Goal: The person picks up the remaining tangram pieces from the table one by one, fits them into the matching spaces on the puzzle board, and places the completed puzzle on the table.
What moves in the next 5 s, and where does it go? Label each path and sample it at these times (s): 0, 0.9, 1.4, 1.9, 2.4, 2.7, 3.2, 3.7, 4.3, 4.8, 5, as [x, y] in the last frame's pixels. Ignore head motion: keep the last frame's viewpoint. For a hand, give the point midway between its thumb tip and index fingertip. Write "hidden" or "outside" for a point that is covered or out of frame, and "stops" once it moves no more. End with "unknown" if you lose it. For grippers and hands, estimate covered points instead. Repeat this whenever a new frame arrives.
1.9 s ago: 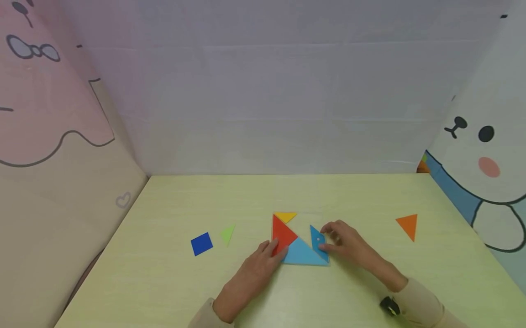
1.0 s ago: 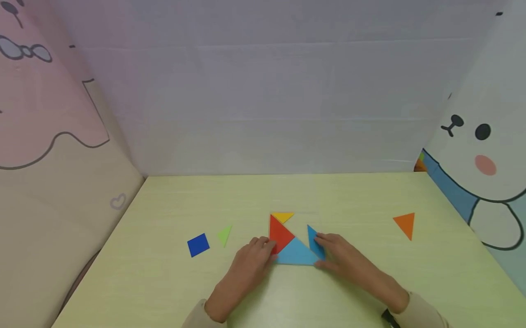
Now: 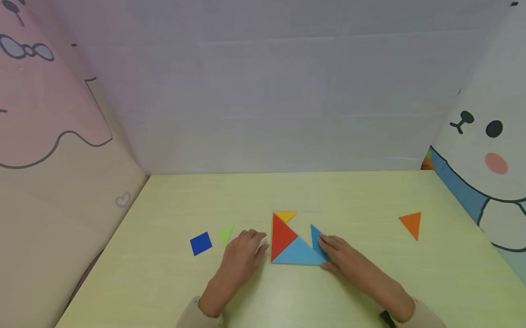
left hand: [264, 243] [241, 234] [234, 233] [225, 234] [221, 236] [218, 237] [212, 239] [208, 240] stops

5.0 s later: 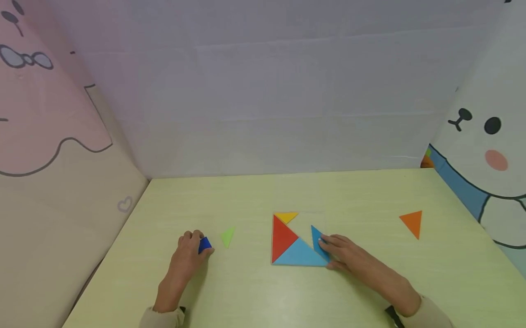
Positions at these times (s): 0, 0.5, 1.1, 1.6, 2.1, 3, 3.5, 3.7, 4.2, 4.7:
dark blue square tangram piece: [203, 245] [203, 245] [203, 247] [206, 245] [216, 242] [241, 239] [253, 233] [257, 232] [267, 230] [273, 229]
left hand: [206, 245] [207, 244] [204, 241] [208, 238] [218, 236] [239, 231] [250, 226] [254, 225] [264, 222] [271, 221]

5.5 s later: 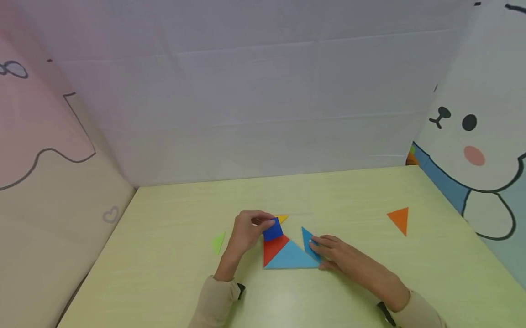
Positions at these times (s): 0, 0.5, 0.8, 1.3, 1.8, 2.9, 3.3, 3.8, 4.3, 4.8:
dark blue square tangram piece: [272, 230] [275, 229] [276, 229] [279, 228] [283, 227] [288, 227] stops
left hand: [272, 221] [276, 220] [277, 220] [282, 220] [285, 218] [292, 225] [295, 226] stops

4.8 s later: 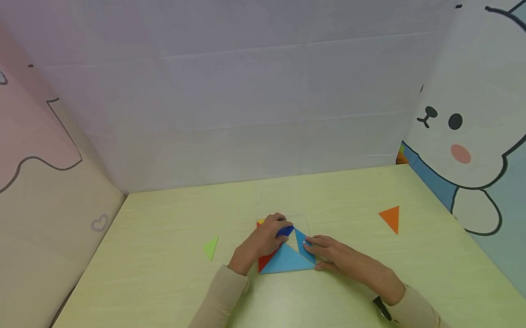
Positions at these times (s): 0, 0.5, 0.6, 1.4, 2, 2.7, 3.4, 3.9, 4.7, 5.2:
left hand: [288, 232] [285, 229] [284, 229] [271, 231] [257, 233] [244, 234] [227, 240] [218, 244] [209, 247] [208, 249]

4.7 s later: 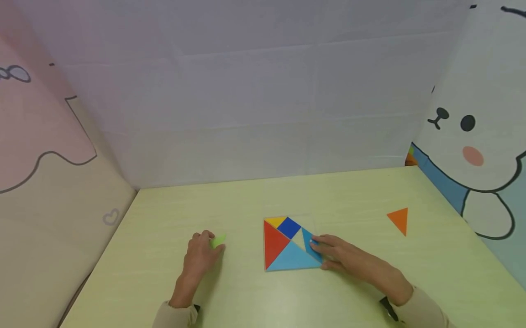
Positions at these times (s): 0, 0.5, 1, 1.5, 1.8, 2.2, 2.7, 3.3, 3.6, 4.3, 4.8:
small light green triangle tangram piece: [217, 242] [217, 243] [218, 242] [218, 243] [218, 243] [219, 242] [220, 243] [224, 244] [231, 243] [245, 236] [256, 233]
left hand: [217, 243] [216, 245] [216, 245] [217, 245] [217, 245] [218, 245] [219, 245] [222, 242] [227, 240] [243, 233] [253, 230]

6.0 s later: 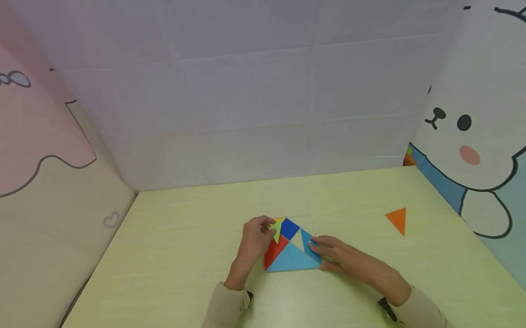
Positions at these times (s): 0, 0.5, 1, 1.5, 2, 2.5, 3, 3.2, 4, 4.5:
small light green triangle tangram piece: [276, 231] [283, 230] [288, 231] [293, 233] [296, 236] stops
left hand: [274, 228] [282, 227] [287, 228] [291, 230] [294, 231] [296, 234] [298, 234] [298, 234] [298, 236] [295, 240]

